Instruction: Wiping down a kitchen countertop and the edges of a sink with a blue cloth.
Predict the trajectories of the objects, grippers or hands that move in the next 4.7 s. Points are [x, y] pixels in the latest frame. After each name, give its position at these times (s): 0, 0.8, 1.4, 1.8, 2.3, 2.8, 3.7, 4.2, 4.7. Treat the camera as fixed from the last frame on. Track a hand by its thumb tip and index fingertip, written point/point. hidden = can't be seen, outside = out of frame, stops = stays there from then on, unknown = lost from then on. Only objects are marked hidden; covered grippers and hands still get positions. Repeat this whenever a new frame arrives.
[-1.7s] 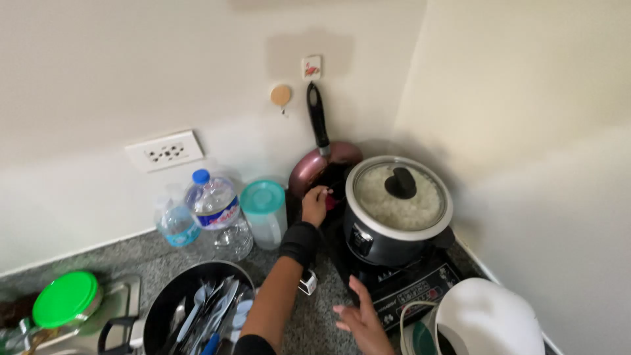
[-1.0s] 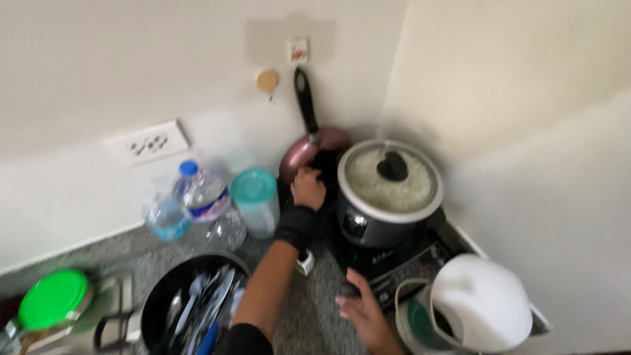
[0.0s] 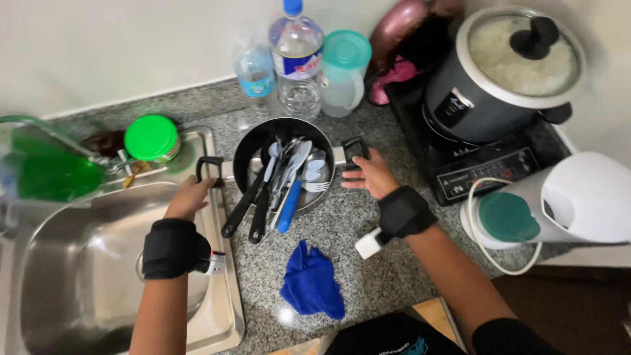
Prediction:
blue cloth: [312, 283] [312, 283] [312, 283] [312, 283] [312, 283] [312, 283] [312, 283] [322, 294] [296, 286]
black two-handled pot: [283, 168] [350, 152] stops
bunch of kitchen utensils: [279, 183] [351, 171] [361, 174] [362, 174] [364, 166] stops
left hand: [212, 179]/[197, 177] [290, 182]/[287, 171] [342, 213]/[312, 189] [381, 212]/[355, 196] [316, 243]/[309, 210] outside/[185, 341] outside outside outside/[231, 351]
right hand: [355, 158]/[352, 152] [385, 171]/[384, 153] [352, 227]/[376, 185] [384, 215]/[402, 180] [416, 277]/[456, 241] outside/[431, 343] [298, 350]/[293, 319] [310, 322]/[316, 294] [281, 319]/[278, 295]

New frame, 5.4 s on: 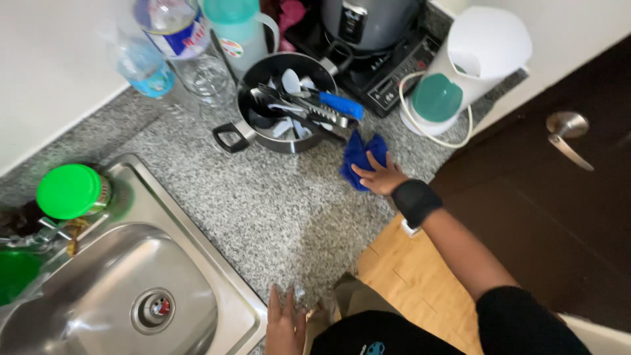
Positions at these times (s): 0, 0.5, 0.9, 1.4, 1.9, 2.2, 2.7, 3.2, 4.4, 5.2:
blue cloth: [363, 160] [346, 137] [334, 153] [263, 197] [324, 252] [386, 172] [327, 260] [378, 194] [367, 145] [381, 142]
left hand: [302, 310]/[289, 288] [308, 310]/[294, 297] [308, 313]/[296, 297] [286, 309]/[271, 290] [281, 292]/[271, 277] [280, 300]/[271, 284] [280, 303]/[269, 287] [260, 329]/[249, 312] [321, 286]/[312, 265] [303, 300]/[293, 276]
right hand: [359, 182]/[352, 167] [340, 147]/[340, 138] [315, 176]/[318, 152] [258, 226]/[248, 210] [338, 285]/[323, 272] [380, 199]/[372, 182] [354, 279]/[327, 274] [383, 218]/[369, 204] [372, 175]/[354, 149] [377, 166]/[370, 141]

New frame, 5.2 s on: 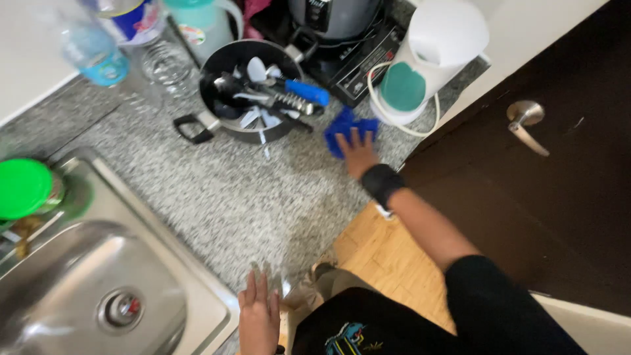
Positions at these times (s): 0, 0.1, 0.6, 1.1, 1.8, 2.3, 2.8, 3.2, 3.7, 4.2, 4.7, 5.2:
blue cloth: [350, 133] [367, 141] [283, 261] [226, 243] [128, 139] [204, 139] [240, 154] [260, 216] [178, 351] [200, 325] outside outside
left hand: [275, 293]/[264, 269] [266, 304]/[254, 286] [232, 354]/[219, 339] outside/[201, 336] unknown
right hand: [347, 158]/[340, 133] [362, 170]/[355, 142] [305, 284]/[272, 275] [243, 261]/[212, 258] [135, 161]/[111, 147] [204, 163]/[192, 143] [243, 179]/[230, 150] [272, 231]/[248, 214] outside [228, 344]/[204, 351] outside outside

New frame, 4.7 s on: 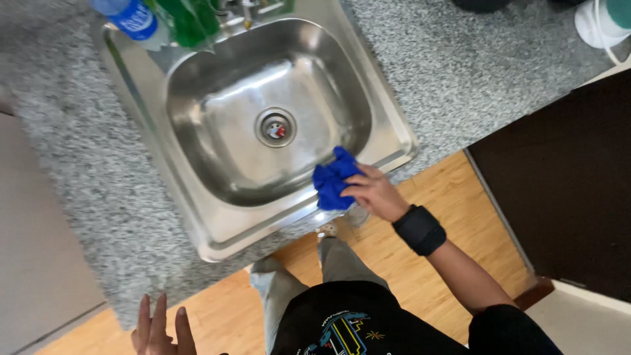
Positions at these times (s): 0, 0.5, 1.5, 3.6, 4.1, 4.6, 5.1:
blue cloth: [336, 180] [229, 234] [172, 216] [48, 86] [39, 58] [113, 161] [122, 291]
left hand: [180, 310]/[161, 298] [114, 306]/[99, 284] [93, 342]/[81, 317] unknown
right hand: [358, 197]/[345, 192] [262, 249]/[246, 243] [198, 245]/[163, 230] [52, 131]/[26, 108] [44, 109]/[24, 88] [105, 195]/[112, 181] [138, 327]/[147, 318]

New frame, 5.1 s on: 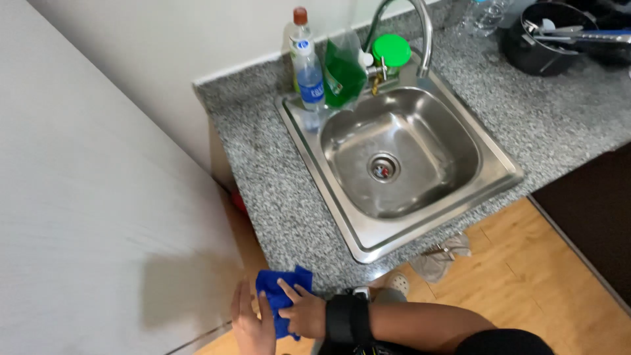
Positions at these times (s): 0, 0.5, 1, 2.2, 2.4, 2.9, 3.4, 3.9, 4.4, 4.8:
blue cloth: [282, 299] [341, 218] [306, 144] [333, 211] [346, 238] [382, 237] [475, 160] [445, 190] [432, 207] [322, 278]
left hand: [263, 294]/[246, 278] [291, 283]/[278, 262] [294, 264]/[281, 246] [321, 263]/[312, 240] [325, 271]/[315, 246] [341, 274]/[332, 248] [417, 252]/[404, 231] [416, 260]/[401, 244] [361, 303]/[346, 283] outside/[276, 335]
right hand: [297, 332]/[301, 326] [346, 227]/[350, 229] [296, 160]/[296, 135] [338, 240]/[320, 212] [352, 266]/[331, 239] [402, 267]/[379, 241] [481, 187]/[471, 165] [465, 202]/[448, 194] [450, 230]/[430, 221] [343, 307]/[319, 295]

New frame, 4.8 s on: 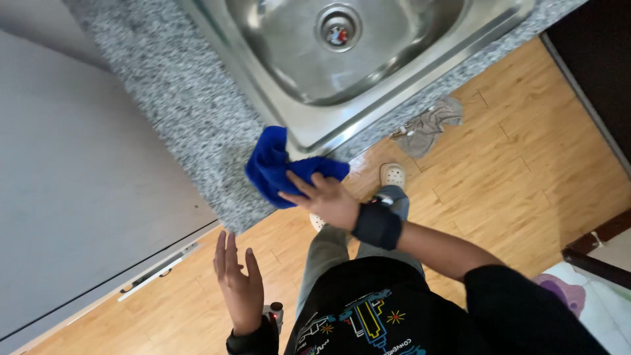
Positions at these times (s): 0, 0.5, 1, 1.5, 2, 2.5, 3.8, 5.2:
blue cloth: [285, 172] [252, 210] [373, 130] [524, 6] [502, 34] outside outside outside
left hand: [249, 251]/[233, 232] [238, 253]/[222, 234] [318, 201]/[312, 183] [446, 127]/[446, 105] [538, 70]/[553, 39] [536, 56]/[537, 35] [535, 54]/[525, 38] [553, 50]/[543, 33]
right hand: [309, 200]/[281, 190] [257, 231]/[234, 227] [398, 139]/[371, 127] [541, 33]/[533, 3] [523, 62]/[515, 38] outside outside outside

